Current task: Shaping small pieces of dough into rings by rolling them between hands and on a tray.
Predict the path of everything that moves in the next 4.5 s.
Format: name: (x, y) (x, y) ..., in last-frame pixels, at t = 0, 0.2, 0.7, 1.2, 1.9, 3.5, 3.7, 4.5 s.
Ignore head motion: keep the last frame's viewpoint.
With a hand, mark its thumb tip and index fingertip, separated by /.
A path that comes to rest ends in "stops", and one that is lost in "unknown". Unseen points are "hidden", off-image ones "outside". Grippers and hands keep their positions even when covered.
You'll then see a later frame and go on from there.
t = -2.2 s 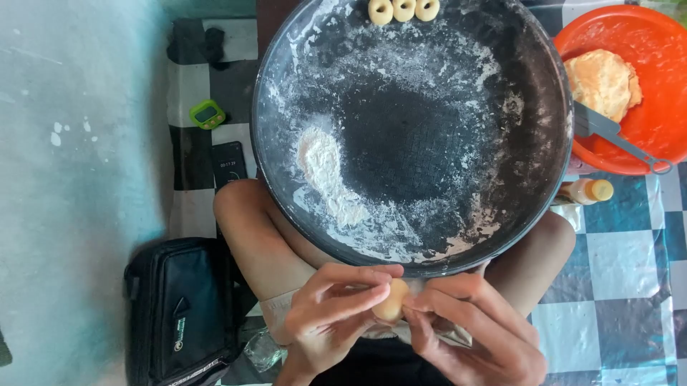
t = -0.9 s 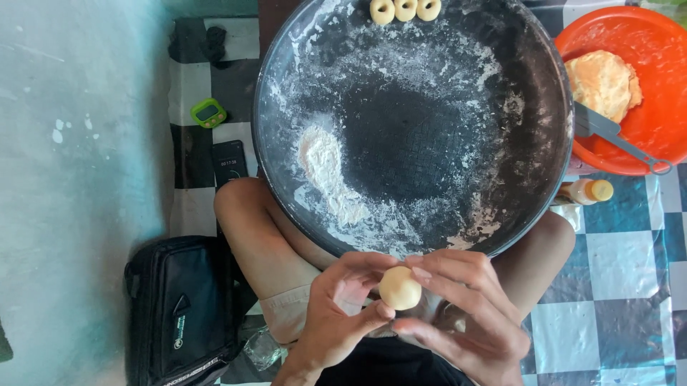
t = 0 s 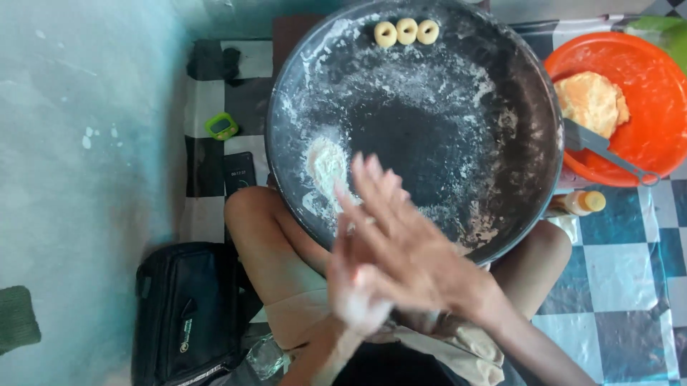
small piece of pale dough: hidden hidden hidden hidden (387, 274) hidden (390, 263) (285, 251)
left hand: (344, 210)/(385, 173) (392, 221)/(425, 193) (456, 293)/(440, 213) (331, 331)/(334, 198) (355, 201)/(400, 169) (359, 233)/(384, 184) (355, 238)/(370, 185) (243, 216)/(261, 175)
right hand: (361, 273)/(337, 189) (326, 353)/(274, 286) (350, 284)/(323, 199) (338, 365)/(279, 283) (432, 286)/(372, 185) (407, 286)/(376, 227) (394, 227)/(396, 176) (361, 167)/(349, 157)

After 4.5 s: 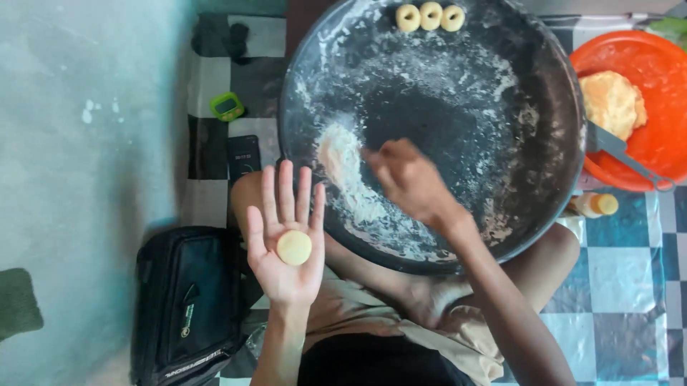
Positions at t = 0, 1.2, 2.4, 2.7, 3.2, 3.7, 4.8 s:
small piece of pale dough: (294, 248) (366, 263) (372, 272) (373, 274) (369, 267) (364, 267) (326, 250)
left hand: (251, 210)/(270, 167) (333, 216)/(371, 189) (348, 220)/(386, 232) (354, 222)/(386, 240) (340, 221)/(367, 226) (329, 222)/(378, 198) (301, 215)/(324, 198)
right hand: (375, 162)/(362, 152) (383, 285)/(381, 273) (382, 292)/(376, 273) (382, 295)/(377, 282) (375, 297)/(377, 265) (381, 268)/(374, 253) (415, 197)/(393, 194)

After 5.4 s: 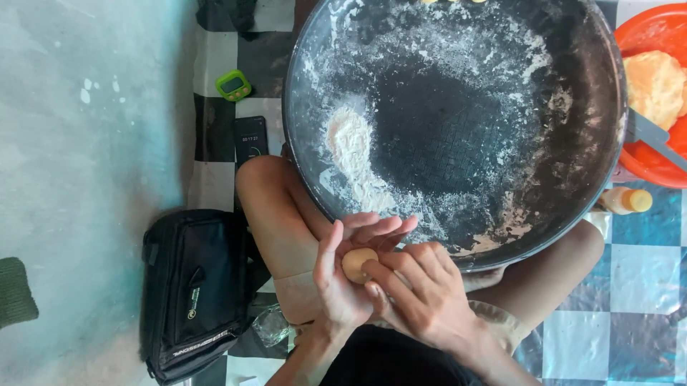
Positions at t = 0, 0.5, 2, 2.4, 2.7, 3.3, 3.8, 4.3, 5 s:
small piece of pale dough: (360, 265) (358, 264) (374, 269) (386, 284) (381, 279) (384, 283) (380, 281) (387, 287) (379, 280)
left hand: (336, 228)/(371, 218) (343, 217)/(375, 228) (342, 213)/(388, 179) (360, 223)/(417, 201) (354, 225)/(411, 214) (360, 224)/(423, 231) (360, 221)/(421, 217) (373, 228)/(436, 221) (373, 228)/(429, 241)
right hand: (369, 283)/(368, 264) (359, 285)/(362, 268) (381, 300)/(400, 249) (389, 315)/(388, 263) (401, 331)/(406, 285) (380, 316)/(384, 288) (389, 316)/(399, 274) (395, 326)/(400, 270) (376, 315)/(383, 282)

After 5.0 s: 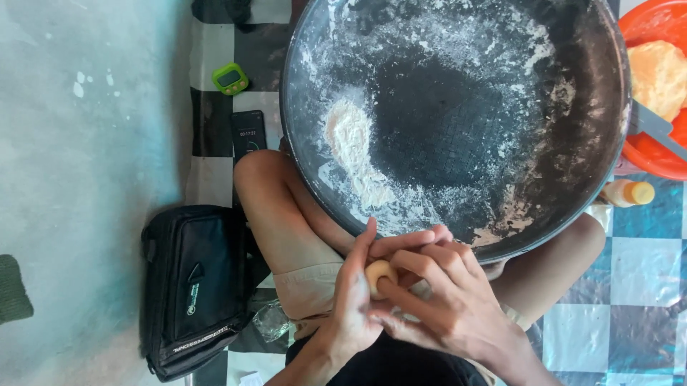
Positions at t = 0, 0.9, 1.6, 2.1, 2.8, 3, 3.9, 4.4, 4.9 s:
small piece of pale dough: (380, 278) (379, 273) (383, 275) (381, 274) (389, 286) (390, 292) (382, 287) (382, 293) (380, 299)
left hand: (373, 224)/(431, 238) (356, 221)/(413, 206) (362, 230)/(423, 239) (363, 222)/(422, 218) (363, 227)/(420, 204) (369, 231)/(431, 212) (338, 263)/(372, 199) (339, 283)/(373, 207) (347, 306)/(364, 215)
right hand: (377, 313)/(384, 280) (394, 277)/(392, 252) (374, 319)/(382, 280) (395, 306)/(399, 263) (386, 329)/(395, 256) (402, 331)/(412, 261) (391, 309)/(398, 295) (384, 312)/(395, 295) (391, 322)/(392, 298)

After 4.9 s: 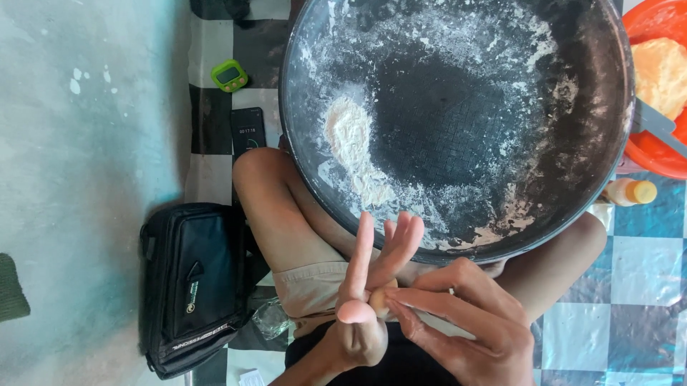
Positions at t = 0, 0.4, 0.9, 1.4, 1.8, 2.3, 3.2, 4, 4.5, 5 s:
small piece of pale dough: (381, 299) (382, 293) (381, 289) (383, 282) (386, 282) (393, 293) (382, 287) (387, 289) (380, 280) (372, 277)
left hand: (348, 306)/(365, 213) (337, 273)/(380, 206) (362, 236)/(418, 219) (375, 236)/(400, 198) (363, 234)/(389, 189) (373, 233)/(445, 238) (380, 231)/(420, 261) (375, 236)/(435, 243) (364, 237)/(408, 251) (357, 232)/(409, 251)
right hand: (393, 322)/(393, 298) (420, 313)/(417, 290) (382, 330)/(387, 295) (383, 312)/(385, 283) (385, 315)/(395, 257) (397, 354)/(399, 308) (400, 298)/(384, 283) (383, 313)/(401, 270) (368, 319)/(382, 279) (371, 310)/(379, 280)

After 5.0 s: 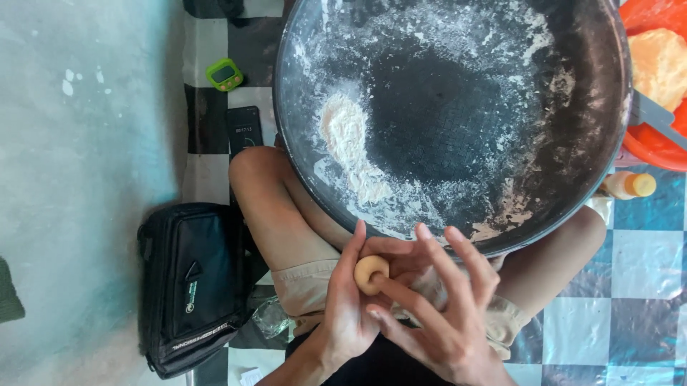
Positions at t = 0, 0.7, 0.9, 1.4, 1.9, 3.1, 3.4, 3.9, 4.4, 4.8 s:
small piece of pale dough: (371, 274) (381, 279) (386, 278) (374, 268) (378, 273) (383, 259) (423, 167) outside outside outside
left hand: (356, 229)/(409, 248) (373, 225)/(434, 240) (374, 226)/(426, 244) (353, 233)/(394, 238) (345, 230)/(408, 213) (344, 222)/(395, 188) (343, 216)/(375, 182) (334, 218)/(356, 200) (343, 218)/(361, 202) (339, 228)/(359, 212)
right hand: (371, 308)/(378, 278) (383, 326)/(393, 270) (375, 327)/(383, 280) (388, 318)/(393, 283) (392, 292)/(392, 261) (381, 291)/(390, 242) (432, 193)/(451, 148) outside outside outside

